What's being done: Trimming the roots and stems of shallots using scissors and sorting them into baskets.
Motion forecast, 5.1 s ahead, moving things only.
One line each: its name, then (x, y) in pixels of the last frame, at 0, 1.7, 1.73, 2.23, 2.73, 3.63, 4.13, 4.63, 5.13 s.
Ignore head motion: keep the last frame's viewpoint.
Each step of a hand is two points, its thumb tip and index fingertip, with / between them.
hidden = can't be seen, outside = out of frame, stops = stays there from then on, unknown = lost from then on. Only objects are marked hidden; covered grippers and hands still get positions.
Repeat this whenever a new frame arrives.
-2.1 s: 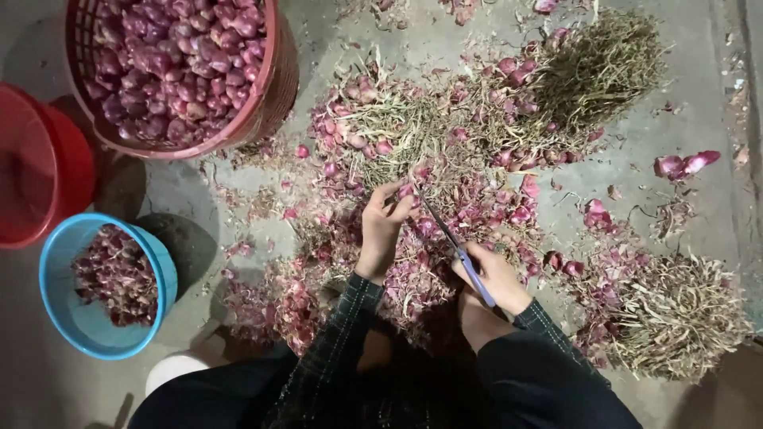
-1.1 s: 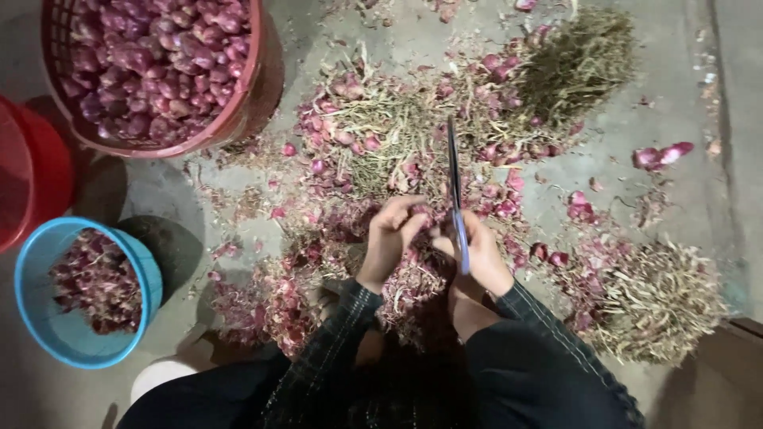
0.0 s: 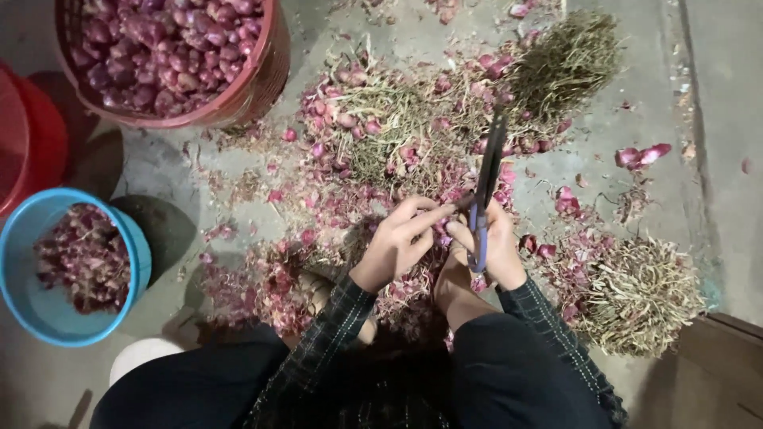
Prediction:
purple-handled scissors: (482, 205) (468, 249) (465, 248) (459, 246) (450, 235) (436, 226) (430, 236) stops
small purple shallot: (457, 210) (395, 215) (392, 215) (390, 214) (107, 249) hidden hidden hidden hidden
small pink shallot: hidden hidden hidden hidden hidden (305, 165) (353, 203) (368, 198) (369, 206)
left hand: (429, 227)/(453, 209) (395, 214)/(402, 200) (393, 213)/(400, 201) (385, 212)/(396, 215) (115, 237)/(126, 238) (311, 167)/(309, 161) (349, 205)/(353, 187) (371, 210)/(373, 201) (368, 209)/(366, 200)
right hand: (450, 226)/(463, 206) (462, 257)/(470, 242) (460, 263)/(469, 242) (453, 266)/(472, 248) (448, 251)/(460, 237) (435, 245)/(447, 233) (427, 257)/(438, 235) (427, 256)/(440, 227) (431, 254)/(448, 235)

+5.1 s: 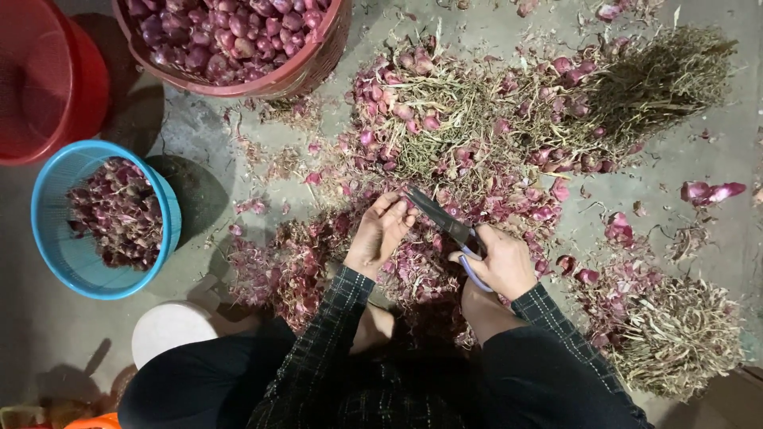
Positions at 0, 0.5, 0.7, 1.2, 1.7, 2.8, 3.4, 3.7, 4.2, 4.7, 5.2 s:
purple-handled scissors: (458, 232) (459, 238) (463, 236) (458, 230) (444, 225) (445, 187) (460, 213) (468, 214) (484, 234) (467, 240) (473, 220)
glossy purple shallot: (366, 137) (366, 137) (366, 137) (371, 147) (376, 175) (417, 212) (433, 216) (438, 220) (426, 210) (428, 215) hidden
left hand: (403, 203)/(401, 193) (418, 207)/(405, 190) (399, 196)/(390, 180) (383, 155)/(372, 142) (386, 181)/(378, 163) (417, 225)/(426, 201) (426, 210)/(427, 208) (446, 225)/(441, 212) (420, 205)/(423, 197) (420, 207)/(423, 202) (404, 127)/(394, 109)
right hand: (458, 256)/(478, 240) (455, 258)/(470, 246) (458, 256)/(472, 245) (452, 247)/(464, 240) (429, 231)/(441, 237) (432, 218)/(438, 198) (442, 235)/(458, 210) (452, 230)/(464, 209) (468, 251)/(486, 231) (461, 261)/(482, 251) (466, 234)/(478, 231)

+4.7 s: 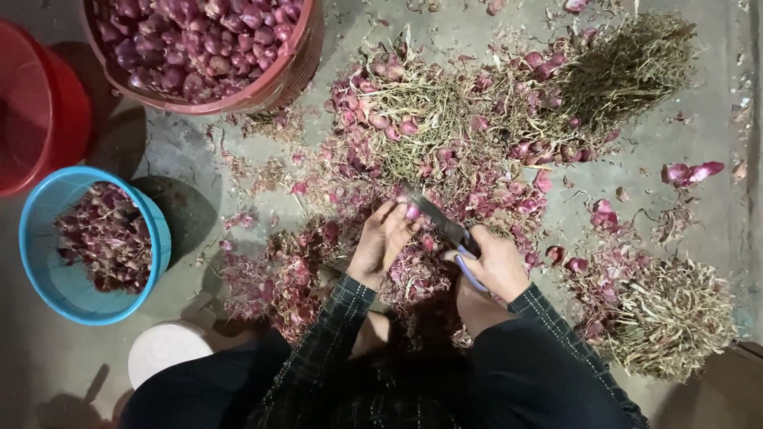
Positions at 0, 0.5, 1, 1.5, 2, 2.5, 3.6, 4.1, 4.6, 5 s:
purple-handled scissors: (455, 235) (461, 215) (450, 230) (443, 223) (456, 184) (465, 191) (485, 172) (522, 174) (484, 190) (475, 188)
reddish shallot with dry stem: hidden hidden (386, 184) (384, 193) (426, 203) (439, 220) (452, 216) (465, 194) (458, 207) (458, 206)
left hand: (404, 205)/(407, 200) (385, 129)/(373, 112) (392, 185)/(393, 179) (391, 201)/(392, 191) (416, 218)/(419, 193) (422, 233)/(442, 205) (436, 230)/(444, 216) (446, 197)/(449, 164) (459, 222)/(462, 181) (462, 223)/(459, 193)
right hand: (450, 256)/(471, 245) (455, 229)/(467, 226) (445, 245)/(454, 245) (441, 239)/(453, 237) (423, 218)/(442, 208) (439, 220)/(445, 214) (452, 230)/(452, 204) (470, 203)/(485, 185) (464, 202)/(487, 189) (477, 208)/(485, 184)

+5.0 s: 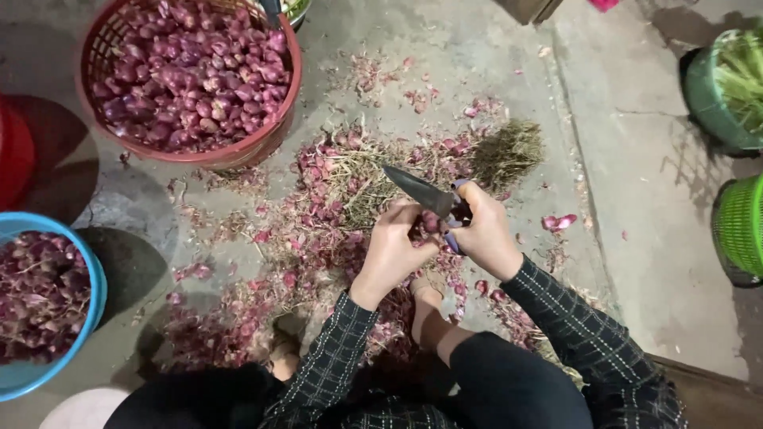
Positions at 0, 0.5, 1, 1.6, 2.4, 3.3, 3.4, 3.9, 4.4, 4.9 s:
purple-handled scissors: (445, 205) (454, 194) (478, 178) (493, 184) (463, 232) (470, 234) (469, 234) (470, 228) (472, 224) (466, 227)
reddish shallot with dry stem: (430, 222) (427, 215) (432, 206) (435, 213) (413, 195) (419, 199) (419, 199) (409, 192) (413, 198) (357, 172)
left hand: (436, 237)/(431, 209) (430, 225)/(426, 197) (426, 221)/(432, 189) (427, 226)/(437, 199) (406, 199)/(412, 189) (409, 195)/(422, 200) (410, 193)/(418, 194) (413, 200)/(406, 183) (424, 212)/(409, 187) (363, 173)/(366, 164)
right hand: (448, 223)/(453, 201) (439, 214)/(453, 195) (444, 210)/(457, 195) (439, 220)/(453, 212) (459, 255)/(479, 225) (463, 255)/(486, 247) (462, 256)/(486, 248) (465, 249)/(492, 223) (464, 243)/(491, 225) (456, 245)/(479, 245)

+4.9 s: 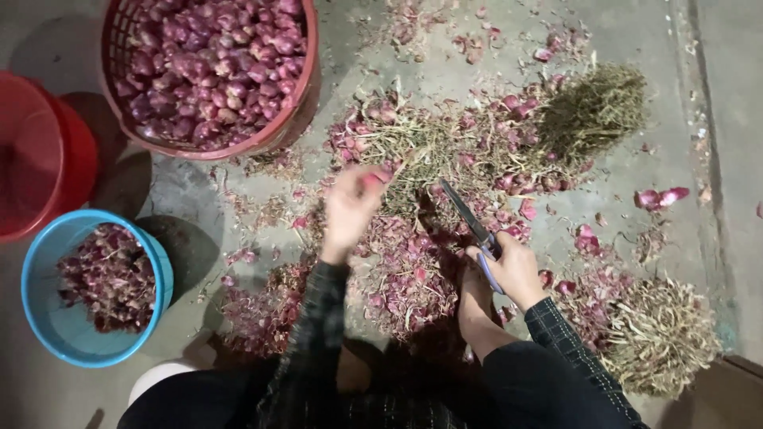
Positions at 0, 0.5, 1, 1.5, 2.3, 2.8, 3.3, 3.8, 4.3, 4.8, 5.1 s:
purple-handled scissors: (482, 236) (482, 213) (446, 240) (444, 231) (433, 244) (443, 204) (460, 209) (464, 217) (467, 210) (461, 216) (470, 215)
pale pink shallot with dry stem: hidden hidden (377, 195) (375, 191) (368, 212) (424, 226) (429, 226) (435, 222) (439, 233) (435, 243) (436, 240)
left hand: (379, 181)/(382, 173) (385, 159)/(384, 163) (382, 205)/(375, 190) (377, 200)/(372, 185) (384, 219)/(378, 199) (424, 238)/(426, 213) (424, 235)/(429, 215) (431, 232)/(428, 231) (424, 217)/(430, 202) (433, 229)/(436, 228) (413, 222)/(415, 205)
right hand: (470, 254)/(495, 255) (477, 228)/(485, 230) (438, 246)/(445, 255) (432, 239)/(446, 245) (423, 247)/(435, 261) (425, 222)/(435, 229) (440, 230)/(442, 220) (442, 232)/(450, 222) (447, 232)/(447, 232) (446, 238)/(443, 242) (448, 243)/(445, 237)

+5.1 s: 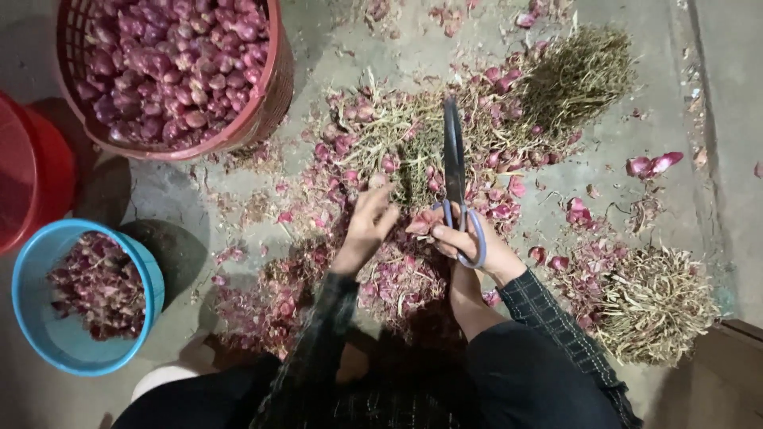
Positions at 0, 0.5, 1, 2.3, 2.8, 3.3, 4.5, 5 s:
purple-handled scissors: (455, 194) (473, 191) (457, 232) (469, 233) (460, 229) (449, 238) (446, 232) (443, 227)
pale pink shallot with dry stem: (422, 223) (429, 212) (410, 207) hidden hidden hidden hidden hidden
round pink shallot with dry stem: hidden hidden hidden hidden hidden (378, 182) (390, 184) (396, 185)
left hand: (398, 205)/(400, 187) (412, 209)/(416, 202) (402, 200)/(402, 199) (89, 208)/(76, 204) (403, 167)/(399, 146) (386, 189)/(385, 177) (385, 192)/(383, 189) (402, 190)/(390, 191)
right hand: (434, 226)/(432, 219) (445, 216)/(451, 199) (453, 254)/(467, 240) (460, 245)/(477, 249) (453, 240)/(463, 253) (447, 246)/(456, 264) (444, 255)/(455, 238) (436, 243)/(455, 241)

